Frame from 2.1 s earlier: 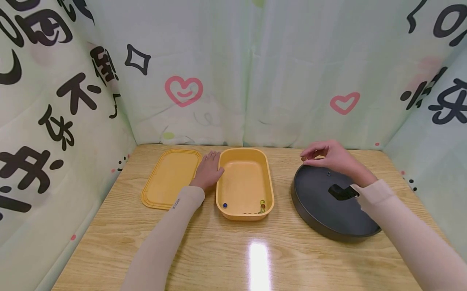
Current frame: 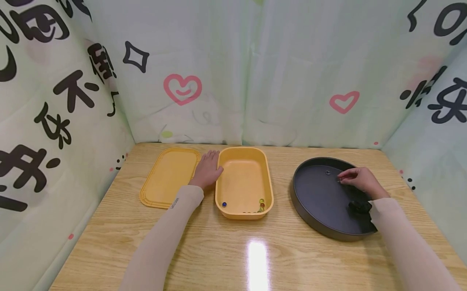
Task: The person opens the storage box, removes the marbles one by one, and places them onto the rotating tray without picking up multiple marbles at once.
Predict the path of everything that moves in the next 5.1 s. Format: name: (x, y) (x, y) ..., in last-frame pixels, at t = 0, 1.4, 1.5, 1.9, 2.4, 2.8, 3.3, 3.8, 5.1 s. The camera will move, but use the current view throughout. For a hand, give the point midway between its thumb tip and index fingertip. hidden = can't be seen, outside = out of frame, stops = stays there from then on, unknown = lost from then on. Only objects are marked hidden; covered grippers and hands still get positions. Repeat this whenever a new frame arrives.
dark clear glass marble: (339, 181) (321, 189) stops
right hand: (343, 179) (344, 171) (344, 169) (335, 162) (303, 160) (273, 162) (247, 174) (235, 187) (231, 205)

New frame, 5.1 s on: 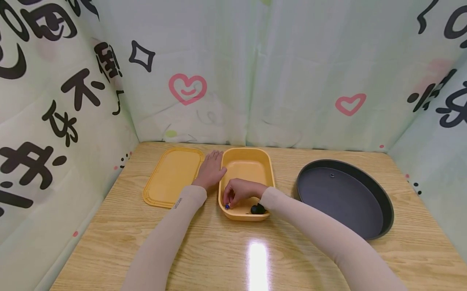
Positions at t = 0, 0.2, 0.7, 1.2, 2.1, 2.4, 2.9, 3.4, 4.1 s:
blue glass marble: (228, 206) (227, 208) (229, 209) (229, 203) (246, 190) (262, 182) (296, 172) (329, 172) (345, 182)
right hand: (234, 205) (234, 207) (235, 209) (235, 203) (252, 190) (266, 183) (299, 174) (331, 173) (346, 182)

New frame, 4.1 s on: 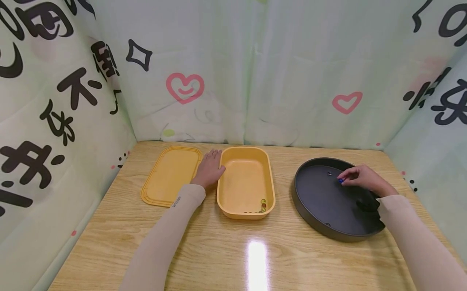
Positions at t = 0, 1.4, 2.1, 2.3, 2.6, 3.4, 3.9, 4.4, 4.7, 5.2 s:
blue glass marble: (341, 180) (341, 182) (335, 190) (335, 190) (335, 190) (335, 190) (335, 190) hidden hidden hidden
right hand: (343, 180) (346, 178) (328, 170) (316, 167) (296, 167) (254, 186) (252, 197) (251, 201) (253, 208) (253, 213)

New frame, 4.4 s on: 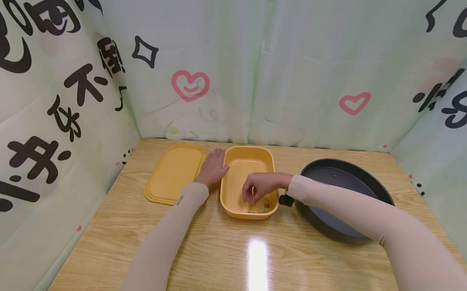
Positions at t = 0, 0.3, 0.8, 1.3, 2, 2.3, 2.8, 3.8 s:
right hand: (254, 201) (256, 208) (256, 213) (255, 210) (255, 200) (257, 198) (260, 196) (261, 194)

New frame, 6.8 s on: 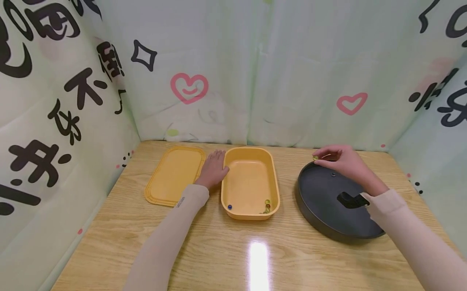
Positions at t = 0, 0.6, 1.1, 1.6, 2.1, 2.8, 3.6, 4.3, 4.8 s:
yellow-green glass marble: (315, 158) (334, 174) (339, 183) stops
blue glass marble: (230, 207) (230, 207) (230, 207) (230, 207) (230, 207) (230, 207) (230, 207) (230, 207) (226, 195)
right hand: (317, 160) (336, 175) (342, 182) (344, 183) (343, 170) (286, 159) (246, 179) (238, 191) (236, 196)

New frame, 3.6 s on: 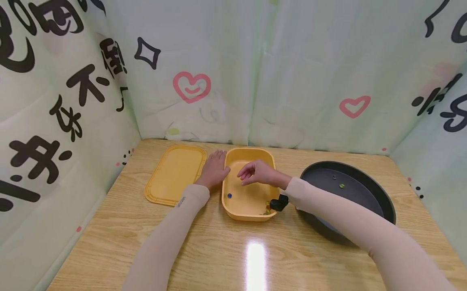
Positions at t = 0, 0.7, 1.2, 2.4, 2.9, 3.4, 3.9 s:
blue glass marble: (229, 196) (229, 196) (231, 197) (231, 197) (240, 186) (268, 171) (309, 168)
right hand: (247, 179) (239, 191) (236, 197) (237, 196) (245, 186) (272, 172) (311, 168)

